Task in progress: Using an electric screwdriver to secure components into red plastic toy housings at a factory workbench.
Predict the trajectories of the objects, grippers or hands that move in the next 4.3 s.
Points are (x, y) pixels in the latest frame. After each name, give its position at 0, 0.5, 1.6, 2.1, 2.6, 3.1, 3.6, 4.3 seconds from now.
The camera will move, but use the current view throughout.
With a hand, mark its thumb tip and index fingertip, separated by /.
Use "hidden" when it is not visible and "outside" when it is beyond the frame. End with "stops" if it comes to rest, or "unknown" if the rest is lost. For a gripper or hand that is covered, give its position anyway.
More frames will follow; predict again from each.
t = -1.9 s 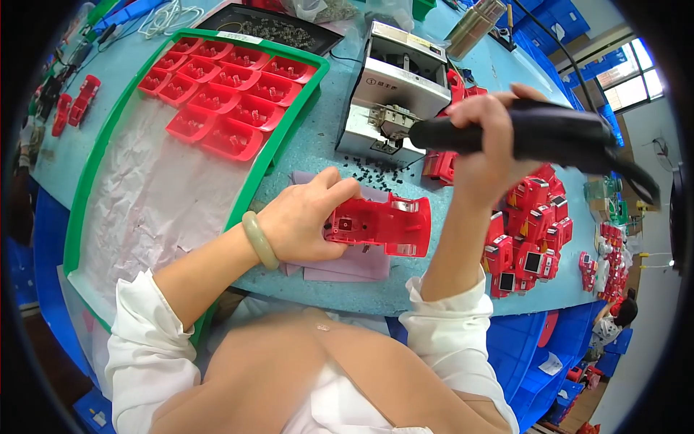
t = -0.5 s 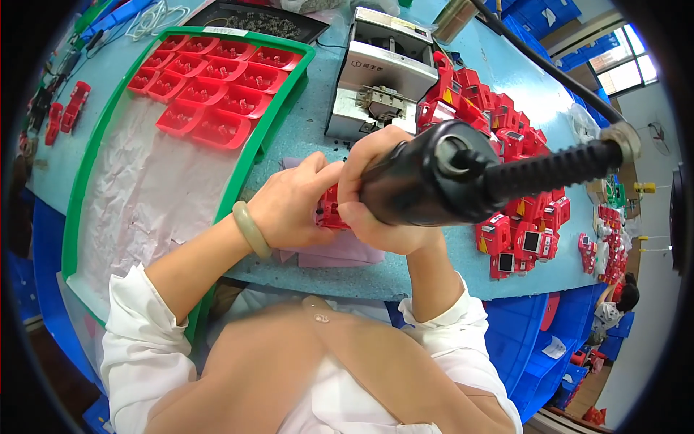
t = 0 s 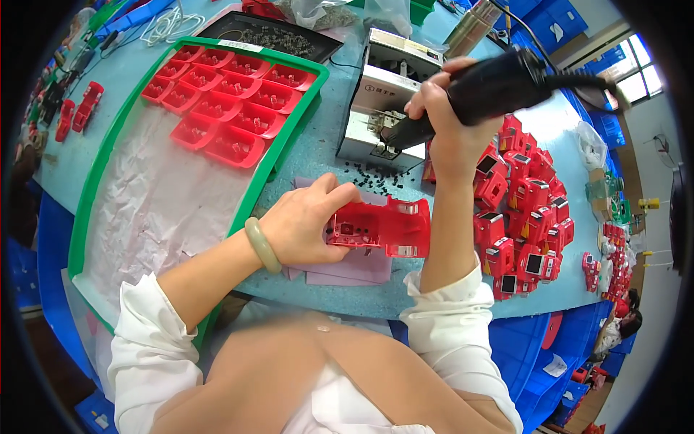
black electric screwdriver: (477, 95) (457, 191) (594, 255) (494, 210) (514, 227) (544, 235) (524, 231) (525, 231)
red toy truck housing: (380, 227) (354, 230) (346, 234) (62, 156) (59, 151) (82, 149) stops
red toy truck housing: hidden hidden hidden (482, 249) (487, 271) (470, 227) (455, 201) (379, 242)
small red plastic shell: (195, 131) (195, 131) (195, 131) (195, 131) (195, 131) (186, 137) (352, 231) hidden
left hand: (340, 246)/(352, 206) (335, 242)/(341, 205) (300, 245)/(300, 196) (43, 158)/(57, 164) (65, 142)/(64, 136) (168, 150)/(160, 148) (341, 249)/(350, 216) (332, 254)/(354, 215)
right hand: (431, 83)/(447, 62) (381, 190)/(405, 154) (571, 226)/(586, 193) (486, 238)/(502, 221) (496, 247)/(515, 229) (509, 234)/(523, 209) (499, 223)/(513, 197) (503, 224)/(515, 195)

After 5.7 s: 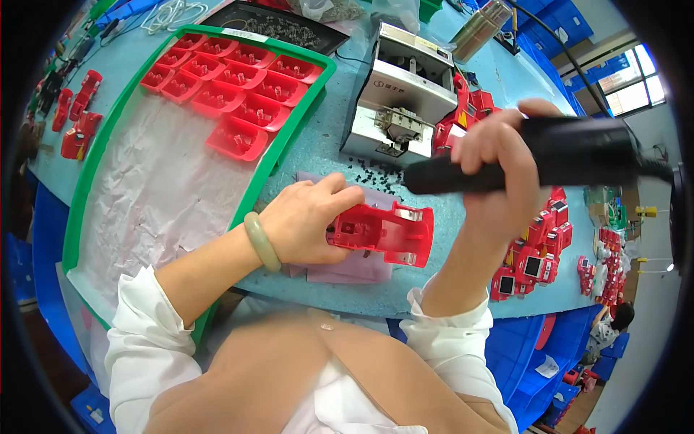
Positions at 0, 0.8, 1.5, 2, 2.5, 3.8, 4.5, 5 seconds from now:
black electric screwdriver: (531, 157) (472, 211) (524, 169) (469, 219) (488, 233) (519, 122) (429, 181) (564, 249)
red toy truck housing: (380, 231) (369, 230) (380, 231) (363, 234) (366, 234) (383, 227) (347, 238) (368, 230)
left hand: (340, 246)/(353, 206) (341, 245)/(355, 206) (341, 245)/(353, 208) (342, 250)/(355, 212) (346, 250)/(356, 214) (342, 247)/(353, 206) (350, 251)/(364, 201) (321, 257)/(335, 208)
right hand: (496, 130)/(515, 96) (409, 215)/(437, 183) (479, 147)/(503, 109) (404, 205)/(434, 183) (410, 218)/(445, 195) (466, 105)/(486, 76) (353, 200)/(372, 181) (558, 221)/(588, 161)

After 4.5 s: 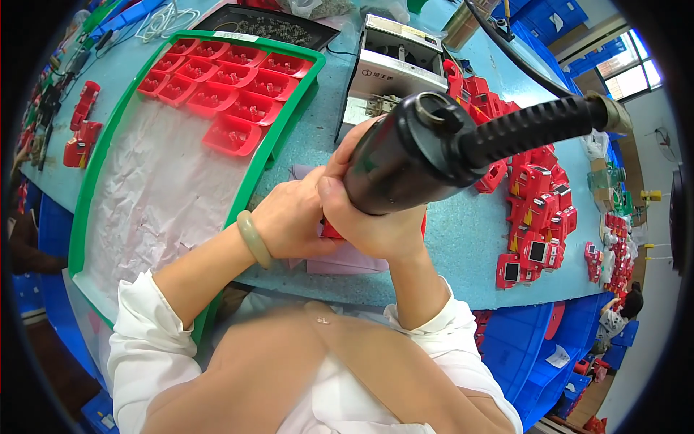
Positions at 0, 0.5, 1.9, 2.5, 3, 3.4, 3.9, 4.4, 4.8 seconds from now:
black electric screwdriver: (401, 157) (551, 214) (544, 210) (532, 227) (528, 217) (539, 217) (521, 120) (510, 156) (452, 198)
red toy truck housing: (338, 228) (359, 217) (83, 151) stops
red toy truck housing: hidden hidden (488, 149) (453, 200) (392, 220) (385, 232) (372, 225) (365, 225) (353, 228)
small red plastic shell: (232, 136) (232, 136) (246, 140) (349, 222) hidden hidden hidden hidden hidden
left hand: (339, 239)/(350, 188) (309, 246)/(320, 196) (188, 156)/(184, 149) (333, 242)/(348, 207) (346, 250)/(350, 192) (340, 255)/(349, 206) (334, 249)/(335, 204) (328, 244)/(328, 205) (330, 245)/(330, 207)
right hand: (328, 183)/(343, 161) (538, 181)/(565, 115) (523, 186)/(543, 162) (504, 231)/(506, 180) (507, 217)/(497, 174) (526, 218)/(517, 168) (508, 84)/(525, 71) (460, 131)/(485, 86) (392, 189)/(417, 161)

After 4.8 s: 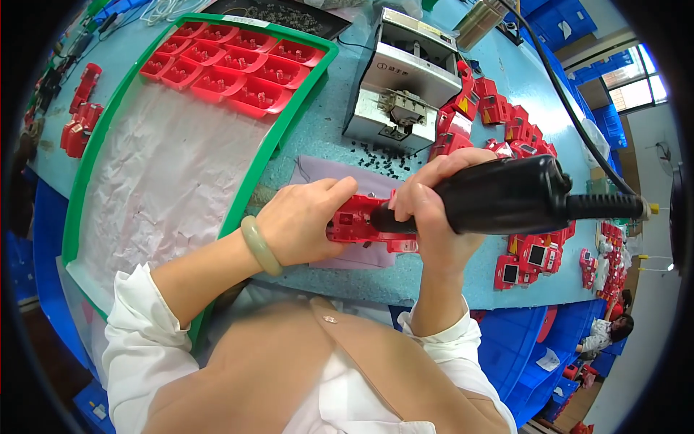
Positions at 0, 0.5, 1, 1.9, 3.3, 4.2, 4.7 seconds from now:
black electric screwdriver: (477, 199) (552, 190) (539, 125) (451, 209) (419, 177) (394, 205) (548, 226)
red toy truck housing: (367, 222) (382, 219) (381, 218) (344, 219) (337, 232) (373, 249) (369, 223)
left hand: (341, 240)/(344, 200) (341, 240)/(344, 200) (342, 242)/(346, 200) (342, 238)/(346, 199) (335, 241)/(341, 200) (344, 251)/(339, 220) (320, 238)/(328, 191)
right hand: (416, 186)/(446, 159) (506, 172)/(540, 132) (494, 92)/(514, 59) (356, 209)/(375, 160) (341, 188)/(362, 156) (319, 220)/(329, 201) (576, 212)/(571, 166)

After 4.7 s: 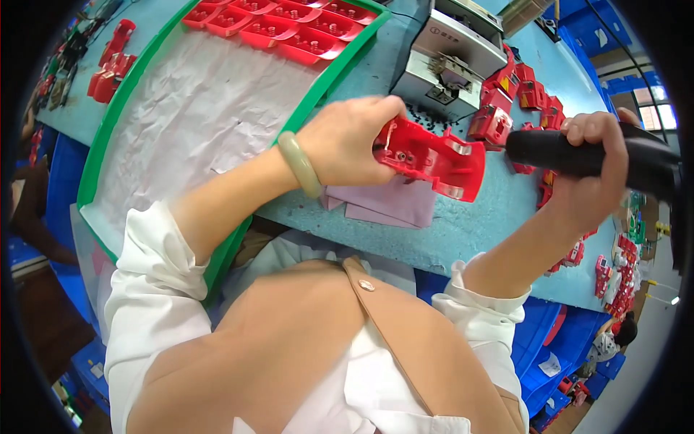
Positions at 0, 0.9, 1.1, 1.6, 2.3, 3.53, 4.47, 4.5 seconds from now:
black electric screwdriver: (596, 154) (507, 126) (509, 122) (517, 133) (513, 139) (570, 267) (578, 212) (578, 214)
red toy truck housing: (430, 158) (121, 95) (117, 97) (115, 79) (123, 71) (116, 82) stops
red toy truck housing: (491, 119) (491, 119) (491, 119) (491, 119) (496, 133) (571, 169) (456, 113) (459, 125)
small red plastic shell: (228, 21) (228, 21) (228, 21) (228, 21) (228, 21) (415, 204) (428, 144) (428, 144)
left hand: (381, 167)/(394, 122) (95, 94)/(103, 93) (88, 100)/(99, 97) (104, 80)/(91, 84) (82, 78)/(71, 76) (395, 226)/(404, 204) (416, 127)/(428, 74) (419, 126)/(433, 76)
right hand: (616, 138)/(608, 108) (488, 128)/(513, 122) (491, 126)/(513, 122) (499, 134)/(519, 134) (490, 142)/(519, 141) (567, 251)/(582, 217) (573, 202)/(580, 176) (574, 196)/(581, 170)

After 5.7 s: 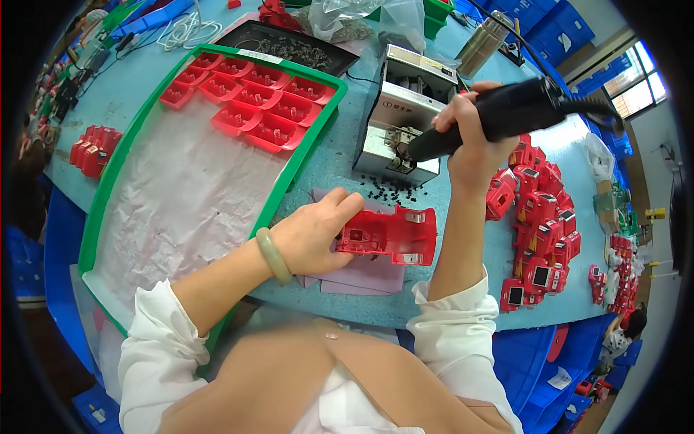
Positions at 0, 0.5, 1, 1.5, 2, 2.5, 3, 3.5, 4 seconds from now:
black electric screwdriver: (490, 117) (477, 111) (478, 216) (447, 210) (477, 130) (474, 208) (432, 202) (438, 209) (462, 216)
red toy truck housing: (387, 234) (383, 235) (374, 236) (364, 231) (378, 232) (374, 231) (356, 236) (357, 233) (371, 232)
right hand: (461, 96)/(476, 79) (444, 96)/(459, 80) (442, 202)/(468, 164) (391, 204)/(410, 186) (448, 107)/(472, 90) (435, 190)/(460, 155) (377, 198)/(396, 177) (381, 202)/(401, 180) (413, 203)/(439, 175)

